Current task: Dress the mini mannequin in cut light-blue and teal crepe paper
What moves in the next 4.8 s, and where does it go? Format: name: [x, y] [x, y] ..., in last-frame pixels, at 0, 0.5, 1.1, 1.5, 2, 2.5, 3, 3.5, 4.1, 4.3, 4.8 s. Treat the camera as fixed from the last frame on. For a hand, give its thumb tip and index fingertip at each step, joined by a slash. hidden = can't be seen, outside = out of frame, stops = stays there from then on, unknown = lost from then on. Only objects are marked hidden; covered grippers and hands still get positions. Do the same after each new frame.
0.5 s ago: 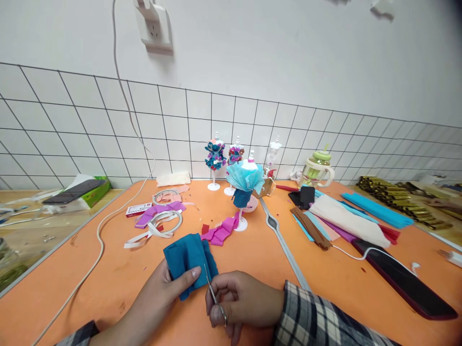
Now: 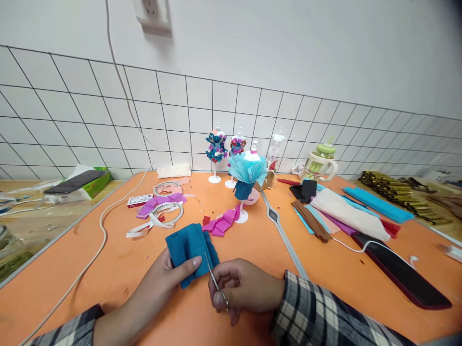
left hand: [203, 255]/[200, 253] [203, 257]/[203, 249] [201, 255]/[198, 255] [206, 256]/[200, 255] [206, 257]/[200, 256] [207, 258]/[201, 255] [208, 259]/[198, 260] [207, 259]/[200, 257] [206, 255]/[199, 235] [205, 255]/[198, 231] [204, 255]/[198, 230]
right hand: [208, 311]/[211, 299] [206, 312]/[212, 302] [208, 309]/[209, 301] [207, 317]/[210, 304] [207, 313]/[213, 299] [207, 314]/[213, 301] [208, 310]/[212, 301] [207, 311]/[213, 302] [213, 302]/[210, 301] [210, 308]/[215, 301] [211, 306]/[212, 302]

